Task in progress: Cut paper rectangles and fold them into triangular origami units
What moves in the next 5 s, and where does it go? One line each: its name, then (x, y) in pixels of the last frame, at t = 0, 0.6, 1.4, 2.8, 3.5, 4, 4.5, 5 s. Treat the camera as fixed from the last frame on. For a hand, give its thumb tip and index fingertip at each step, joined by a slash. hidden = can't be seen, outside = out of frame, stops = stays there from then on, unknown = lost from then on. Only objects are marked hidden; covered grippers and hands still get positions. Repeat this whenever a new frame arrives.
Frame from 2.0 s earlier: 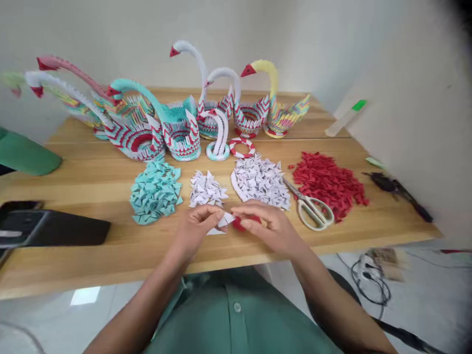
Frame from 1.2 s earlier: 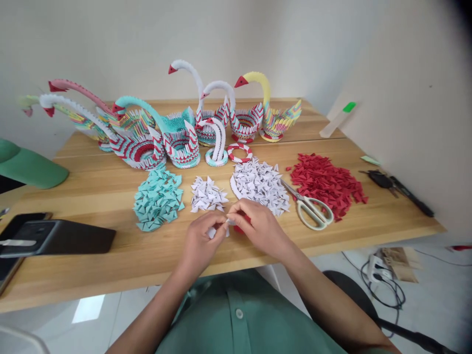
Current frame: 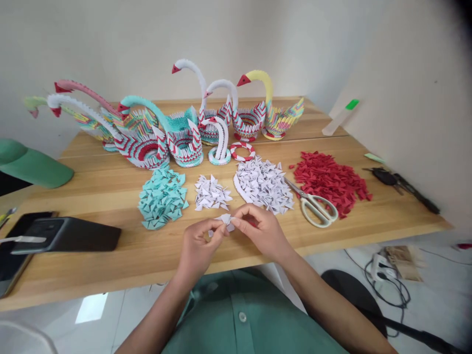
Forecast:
white folded paper piece: (226, 221) (229, 220) (234, 235) (230, 216) (230, 215) (227, 221) (229, 223) (231, 220)
left hand: (224, 227)/(227, 236) (229, 227)/(230, 233) (230, 245)/(225, 257) (232, 214)/(231, 226) (234, 214)/(233, 225) (226, 215)/(222, 230) (232, 216)/(227, 230) (229, 222)/(235, 228)
right hand: (233, 219)/(234, 224) (234, 219)/(232, 213) (239, 219)/(238, 238) (239, 212)/(233, 221) (235, 215)/(233, 219) (244, 219)/(234, 218) (241, 222)/(232, 227) (238, 214)/(234, 221)

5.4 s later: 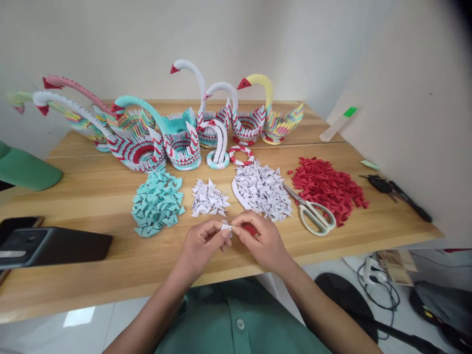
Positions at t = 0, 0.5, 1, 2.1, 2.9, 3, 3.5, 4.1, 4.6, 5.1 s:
white folded paper piece: (226, 229) (231, 228) (236, 238) (235, 242) (233, 240) (235, 237) (247, 223) (246, 217) (240, 216) (245, 222)
left hand: (231, 230)/(228, 239) (228, 228)/(227, 240) (233, 245)/(235, 247) (229, 248)/(230, 254) (232, 244)/(228, 251) (236, 242)/(230, 241) (241, 227)/(236, 235) (240, 226)/(237, 233) (238, 223)/(231, 231) (242, 231)/(237, 239)
right hand: (236, 226)/(233, 227) (237, 222)/(228, 216) (237, 229)/(241, 239) (235, 229)/(248, 248) (237, 236)/(244, 251) (240, 234)/(242, 247) (257, 217)/(254, 237) (244, 220)/(245, 229) (247, 214)/(249, 228) (241, 220)/(248, 233)

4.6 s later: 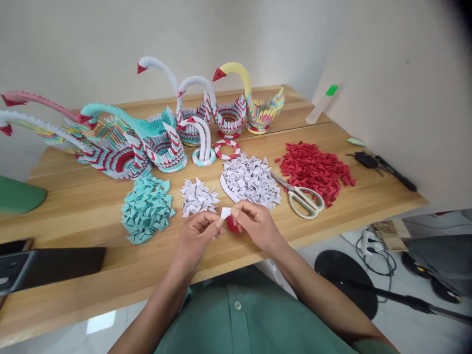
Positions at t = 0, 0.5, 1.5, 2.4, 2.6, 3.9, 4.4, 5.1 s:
white folded paper piece: (226, 212) (231, 217) (225, 225) (224, 227) (227, 225) (229, 227) (227, 229) (228, 223)
left hand: (223, 220)/(219, 228) (228, 227)/(225, 235) (225, 221)/(226, 229) (222, 231)/(227, 224) (223, 232)/(229, 231) (223, 231)/(234, 219) (223, 226)/(225, 212) (225, 226)/(229, 214)
right hand: (231, 209)/(236, 223) (226, 216)/(236, 228) (229, 217)/(232, 229) (231, 223)/(224, 220) (230, 225)/(222, 220) (232, 227)/(226, 226) (237, 225)/(231, 222) (235, 223)/(233, 223)

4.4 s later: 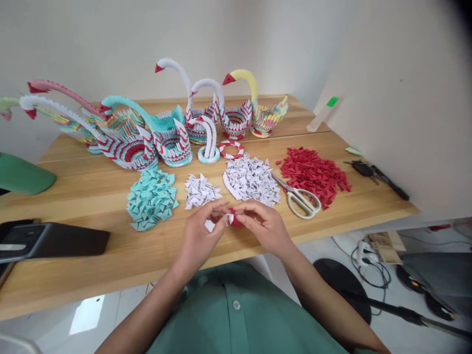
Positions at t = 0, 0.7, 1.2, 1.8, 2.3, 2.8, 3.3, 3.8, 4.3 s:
white folded paper piece: (229, 218) (231, 214) (239, 212) (233, 212) (226, 212) (227, 219) (221, 222) (221, 219) (227, 218)
left hand: (225, 216)/(228, 203) (227, 216)/(232, 206) (230, 219)/(239, 211) (229, 219)/(232, 209) (223, 213)/(226, 221) (225, 219)/(227, 223) (218, 219)/(220, 227) (220, 215)/(219, 228) (224, 220)/(224, 227)
right hand: (239, 215)/(234, 212) (237, 214)/(235, 214) (238, 211)/(238, 211) (237, 213)/(228, 198) (227, 219)/(224, 206) (229, 216)/(227, 216) (223, 219)/(222, 220) (225, 217)/(224, 217) (228, 217)/(229, 219)

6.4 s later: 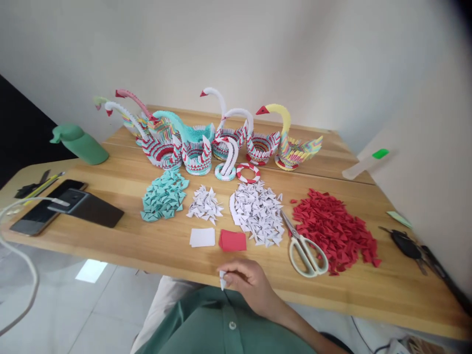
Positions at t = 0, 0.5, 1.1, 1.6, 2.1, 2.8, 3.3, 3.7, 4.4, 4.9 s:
white folded paper piece: (223, 279) (222, 270) (218, 264) (226, 257) (223, 255) (214, 258) (210, 255) (208, 247) (217, 239) (215, 238)
right hand: (222, 273)/(216, 272) (224, 267)/(218, 264) (220, 261)/(217, 262) (229, 253)/(225, 253) (229, 252)/(223, 248) (220, 254)/(212, 246) (216, 253)/(207, 243) (214, 247)/(204, 237) (222, 239)/(215, 230) (219, 237)/(215, 236)

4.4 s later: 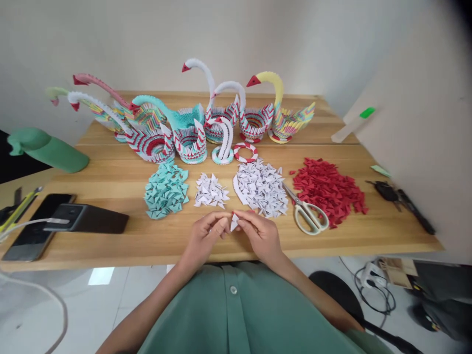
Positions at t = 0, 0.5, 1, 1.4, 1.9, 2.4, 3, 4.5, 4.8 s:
left hand: (228, 220)/(231, 222) (230, 223)/(229, 227) (227, 220)/(229, 226) (228, 222)/(230, 230) (231, 223)/(232, 235) (237, 226)/(236, 227) (233, 224)/(234, 218) (229, 222)/(229, 226) (231, 219)/(231, 222)
right hand: (239, 221)/(230, 214) (235, 220)/(231, 220) (235, 220)/(229, 215) (235, 222)/(226, 219) (237, 227)/(228, 221) (238, 222)/(234, 221) (242, 224)/(230, 222) (240, 226)/(233, 225) (240, 224)/(231, 220)

